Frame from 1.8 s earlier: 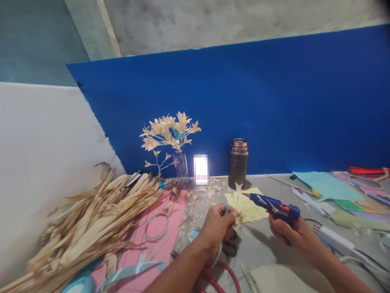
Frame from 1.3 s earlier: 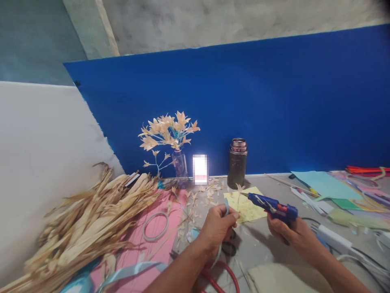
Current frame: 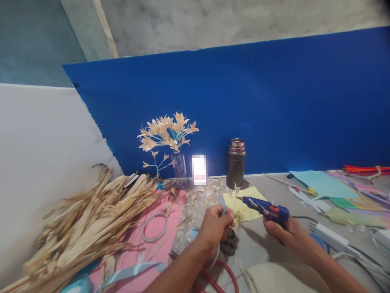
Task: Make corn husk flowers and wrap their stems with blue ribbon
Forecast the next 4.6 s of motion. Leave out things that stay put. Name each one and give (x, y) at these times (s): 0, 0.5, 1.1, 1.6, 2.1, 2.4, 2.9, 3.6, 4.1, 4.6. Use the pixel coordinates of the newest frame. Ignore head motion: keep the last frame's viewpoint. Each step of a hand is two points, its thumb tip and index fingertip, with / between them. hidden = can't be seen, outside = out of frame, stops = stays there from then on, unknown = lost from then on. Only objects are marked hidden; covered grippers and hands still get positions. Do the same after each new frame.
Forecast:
blue hot glue gun: (268, 209) (260, 223) hidden hidden (278, 244) stops
small corn husk flower on a stem: (236, 193) (232, 190) (241, 190) (228, 197) (226, 216) (225, 216) (224, 218) (227, 221) (229, 206) (232, 204)
light blue ribbon: (223, 209) (220, 207) (227, 210) (220, 212) (220, 234) (219, 234) (218, 234) (219, 232) (226, 215) (231, 215)
left hand: (238, 214)/(232, 219) (235, 209)/(229, 214) (239, 215)/(237, 221) (224, 214)/(221, 217) (227, 215)/(223, 217) (226, 215)/(223, 216) (225, 215)/(220, 215) (227, 213)/(222, 215) (232, 218)/(230, 221) (235, 221)/(231, 222)
right hand: (262, 220)/(274, 235) (261, 235)/(264, 232) (235, 205)/(235, 213) (231, 217)/(229, 217) (224, 220)/(227, 226) (224, 220)/(228, 226) (223, 223)/(226, 228) (226, 212)/(230, 221) (229, 207)/(233, 219) (230, 207)/(237, 220)

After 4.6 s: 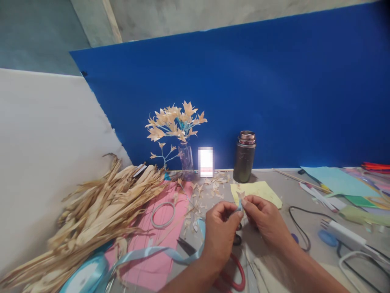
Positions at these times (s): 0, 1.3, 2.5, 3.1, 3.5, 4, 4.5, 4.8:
small corn husk flower on a stem: (241, 196) (244, 199) (250, 211) (246, 207) (244, 210) (252, 209) stops
light blue ribbon: (239, 207) (240, 214) (246, 220) (242, 213) (242, 215) (247, 220) (243, 220) (239, 217)
left hand: (244, 212)/(239, 214) (250, 222)/(246, 217) (250, 224)/(247, 227) (244, 213)/(239, 218) (247, 215)/(238, 219) (251, 221)/(243, 221) (250, 226)/(238, 226) (244, 223)/(239, 225)
right hand: (239, 199)/(246, 212) (245, 207)/(243, 216) (246, 208)/(245, 198) (254, 200)/(246, 202) (245, 214)/(243, 214) (249, 210)/(251, 216) (247, 212)/(248, 214) (248, 211)/(248, 212)

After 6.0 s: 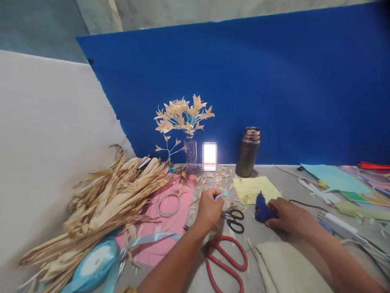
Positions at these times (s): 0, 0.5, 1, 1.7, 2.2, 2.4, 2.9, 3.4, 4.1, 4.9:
blue hot glue gun: (263, 211) (265, 206) (305, 184) (270, 188) (268, 189) (269, 188) (266, 190) (270, 188) (273, 209) (273, 209)
small corn husk flower on a stem: (232, 189) (246, 176) (244, 175) (246, 175) (246, 175) (246, 175) (245, 175) (246, 176) (265, 178) (280, 187)
light blue ribbon: (222, 195) (237, 180) (236, 178) (239, 182) (239, 183) (240, 182) (239, 182) (239, 182) (256, 185) (271, 197)
left hand: (222, 199)/(224, 202) (239, 182)/(237, 183) (240, 175)/(237, 175) (241, 186)/(238, 185) (242, 186)/(239, 185) (241, 187)/(238, 185) (241, 186)/(237, 185) (242, 186)/(237, 185) (264, 192)/(252, 190) (276, 198)/(268, 201)
right hand: (270, 220)/(271, 214) (270, 216)/(272, 213) (296, 186)/(292, 193) (269, 195)/(269, 207) (268, 195)/(275, 212) (268, 194)/(274, 212) (268, 194)/(277, 211) (269, 193)/(278, 212) (269, 196)/(261, 192) (276, 185)/(277, 191)

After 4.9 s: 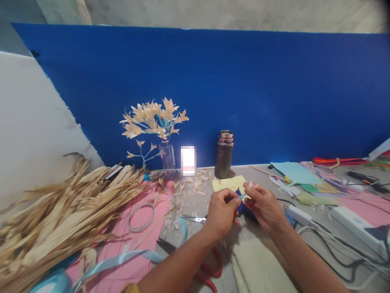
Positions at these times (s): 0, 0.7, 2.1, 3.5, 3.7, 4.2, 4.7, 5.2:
blue hot glue gun: (246, 210) (246, 210) hidden hidden hidden hidden (240, 206) (243, 200)
small corn husk flower on a stem: (249, 187) (252, 187) (244, 185) (238, 198) (240, 198) (238, 196) (216, 185) (211, 181)
light blue ribbon: (242, 198) (242, 199) (242, 198) (228, 218) (227, 219) (223, 215) (205, 200) (201, 198)
left hand: (246, 199)/(240, 203) (247, 202)/(241, 205) (249, 205)/(240, 210) (232, 225)/(226, 226) (231, 227)/(225, 225) (227, 220)/(220, 219) (208, 205)/(205, 205) (205, 202)/(201, 202)
right hand: (246, 186)/(247, 191) (247, 192)/(244, 191) (245, 193)/(236, 192) (231, 207)/(237, 217) (233, 207)/(236, 216) (234, 203)/(231, 207) (248, 216)/(250, 211) (247, 206)/(247, 205)

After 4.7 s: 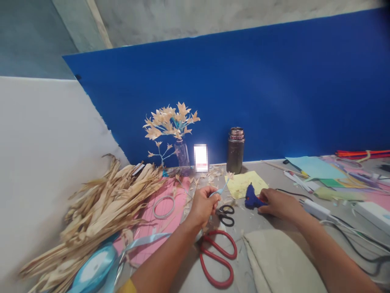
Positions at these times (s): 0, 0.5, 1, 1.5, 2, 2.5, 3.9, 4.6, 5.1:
blue hot glue gun: (253, 199) (256, 193) (257, 196) (264, 188) (259, 178) (253, 180) (254, 181) (255, 183) (258, 192)
small corn husk flower on a stem: (229, 178) (224, 175) (229, 165) (231, 172) (235, 167) (237, 167) (236, 167) (236, 167) (259, 170)
light blue ribbon: (218, 192) (215, 190) (220, 178) (226, 183) (230, 178) (231, 177) (230, 179) (230, 178) (247, 184)
yellow paper sheet: (245, 184) (245, 184) (245, 184) (244, 183) (237, 188) stops
left hand: (222, 196)/(219, 196) (218, 194)/(214, 194) (224, 181)/(222, 181) (231, 183)/(225, 182) (229, 180)/(228, 180) (233, 180)/(229, 180) (233, 180)/(229, 180) (234, 179)/(228, 180) (250, 186)/(243, 186)
right hand: (261, 209)/(263, 203) (260, 199)/(260, 199) (261, 204)/(264, 203) (268, 194)/(267, 199) (261, 181)/(257, 190) (254, 185)/(252, 195) (254, 185)/(260, 201) (253, 188)/(259, 197) (258, 182)/(251, 181)

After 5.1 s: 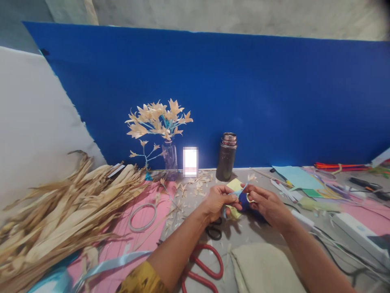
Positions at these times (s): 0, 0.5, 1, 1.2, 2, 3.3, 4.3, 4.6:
small corn husk flower on a stem: (250, 179) (257, 185) (253, 181) (258, 182) (262, 184) (261, 183) (254, 178) (241, 176)
light blue ribbon: (238, 194) (245, 200) (240, 207) (246, 202) (247, 205) (248, 206) (236, 202) (236, 200)
left hand: (242, 196)/(234, 195) (250, 201)/(241, 202) (254, 205)/(245, 209) (254, 206)/(244, 206) (250, 208)/(243, 208) (253, 211)/(242, 209) (251, 204)/(240, 204) (249, 203)/(240, 202)
right hand: (249, 192)/(242, 190) (248, 191)/(253, 199) (254, 190)/(243, 189) (252, 192)/(249, 196) (250, 190)/(259, 200) (250, 189)/(256, 198) (251, 187)/(248, 190) (250, 189)/(246, 195)

